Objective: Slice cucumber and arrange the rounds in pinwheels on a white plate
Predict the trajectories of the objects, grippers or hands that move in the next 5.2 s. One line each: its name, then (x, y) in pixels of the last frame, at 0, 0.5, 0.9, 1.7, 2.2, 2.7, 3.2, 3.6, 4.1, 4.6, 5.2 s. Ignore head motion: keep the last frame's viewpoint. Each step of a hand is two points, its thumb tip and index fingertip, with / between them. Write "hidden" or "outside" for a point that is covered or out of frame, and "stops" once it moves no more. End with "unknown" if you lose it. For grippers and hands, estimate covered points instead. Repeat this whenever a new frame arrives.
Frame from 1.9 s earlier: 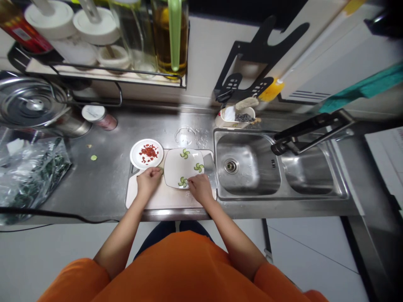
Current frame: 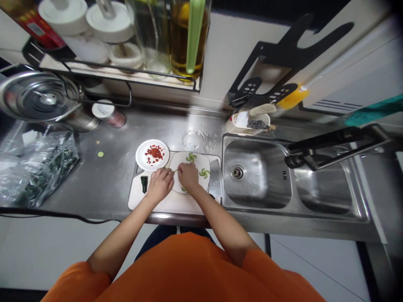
thin cucumber half-slice: (164, 175) (164, 175) (164, 175) (164, 175) (164, 175) (164, 175) (164, 175) (165, 176) (177, 182) (178, 181) (174, 169)
left hand: (172, 179)/(175, 172) (175, 183)/(175, 172) (176, 183)/(174, 170) (174, 182)/(174, 172) (174, 182)/(175, 172) (161, 177)/(159, 170) (164, 178)/(162, 173) (164, 177)/(162, 177) (178, 182)/(175, 182) (177, 175)/(176, 177) (172, 170)/(172, 168)
right hand: (180, 169)/(179, 170) (180, 179)/(177, 173) (181, 178)/(177, 170) (184, 176)/(178, 170) (184, 177)/(178, 170) (188, 180)/(184, 175) (187, 183)/(185, 179) (185, 184)/(182, 181) (181, 181)/(179, 182) (182, 181)/(180, 182) (178, 175)/(177, 176)

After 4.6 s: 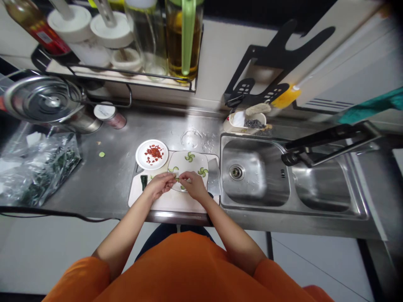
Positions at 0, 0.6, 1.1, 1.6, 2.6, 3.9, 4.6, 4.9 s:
thin cucumber half-slice: (177, 179) (173, 168) stops
left hand: (176, 174)/(175, 176) (171, 168)/(171, 167) (170, 166)/(172, 165) (170, 166)/(172, 165) (170, 166)/(173, 165) (169, 165)/(173, 165) (144, 164)/(145, 163) (150, 160)/(151, 159)

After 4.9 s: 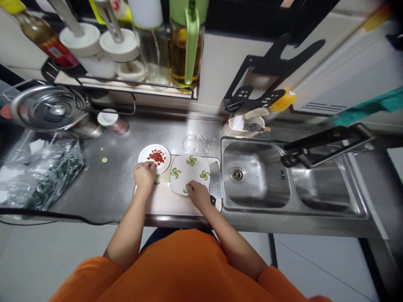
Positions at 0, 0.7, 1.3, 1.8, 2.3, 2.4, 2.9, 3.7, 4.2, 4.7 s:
small red chili piece: hidden (153, 163) (175, 174) stops
left hand: (153, 164)/(153, 163) (157, 162)/(156, 162) (174, 175)/(175, 174) (174, 174)/(175, 173) (174, 174)/(175, 172) stops
right hand: (190, 187)/(188, 187) (191, 187)/(188, 188) (189, 181)/(186, 180) (182, 175)/(177, 171) stops

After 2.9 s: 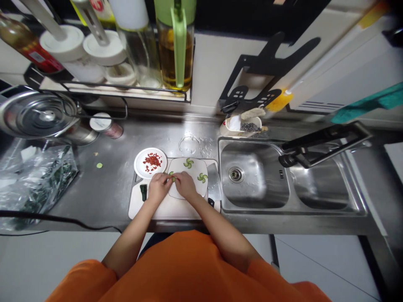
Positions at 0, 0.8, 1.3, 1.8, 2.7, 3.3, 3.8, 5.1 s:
small red chili piece: hidden hidden hidden hidden hidden (161, 162) (191, 165) (190, 165)
left hand: (171, 178)/(171, 178) (171, 177)/(171, 177) (171, 177)/(171, 177) (169, 177)/(169, 176) (149, 160)/(151, 158) (160, 162)/(161, 162) (189, 163)/(189, 165) (188, 162)/(188, 166)
right hand: (177, 179)/(172, 176) (177, 179)/(171, 176) (177, 178)/(171, 176) (178, 178)/(174, 175) (188, 180)/(183, 178) (192, 177)/(188, 174) (197, 168)/(192, 164) (194, 168)/(189, 163)

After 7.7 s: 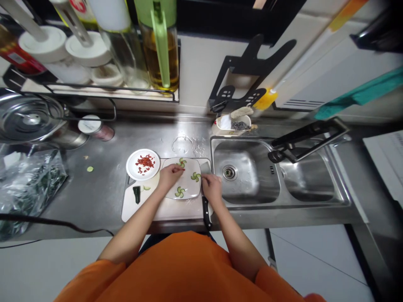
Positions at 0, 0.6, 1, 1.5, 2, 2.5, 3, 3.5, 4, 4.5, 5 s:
small red chili piece: (184, 169) (197, 176) stops
left hand: (181, 171)/(182, 169) (194, 177)/(196, 176) (194, 177)/(197, 176) (194, 177)/(196, 175) (194, 177)/(196, 176) (194, 177)/(197, 175) (194, 177)/(196, 175) (177, 175)/(178, 171) (142, 162)/(142, 161) stops
right hand: (205, 178)/(200, 176) (202, 178)/(199, 180) (201, 178)/(199, 179) (199, 176)/(198, 179) (200, 177)/(199, 179) (200, 177)/(198, 179) (201, 178)/(199, 180) (201, 179)/(198, 181) (192, 183)/(189, 184) stops

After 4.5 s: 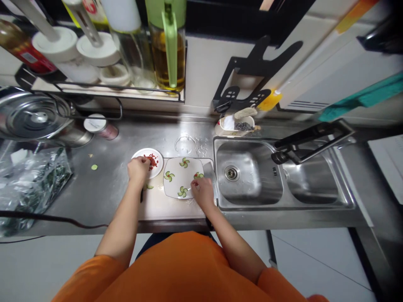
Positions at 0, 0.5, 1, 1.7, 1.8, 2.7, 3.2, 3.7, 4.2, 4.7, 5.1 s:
small red chili piece: hidden (149, 160) (178, 184) (183, 191) stops
left hand: (148, 161)/(149, 162) (147, 160)/(148, 161) (176, 184)/(175, 185) (182, 192)/(181, 195) (182, 192)/(181, 195) (182, 191)/(181, 195) (182, 192)/(181, 195) (181, 192)/(181, 195) (180, 191)/(181, 193) stops
right hand: (195, 183)/(192, 185) (194, 183)/(191, 185) (193, 186)/(190, 188) (188, 191)/(186, 193) (188, 191)/(186, 193) (187, 191)/(185, 194) (186, 191)/(186, 193) (186, 191)/(185, 193) (186, 189)/(186, 191) stops

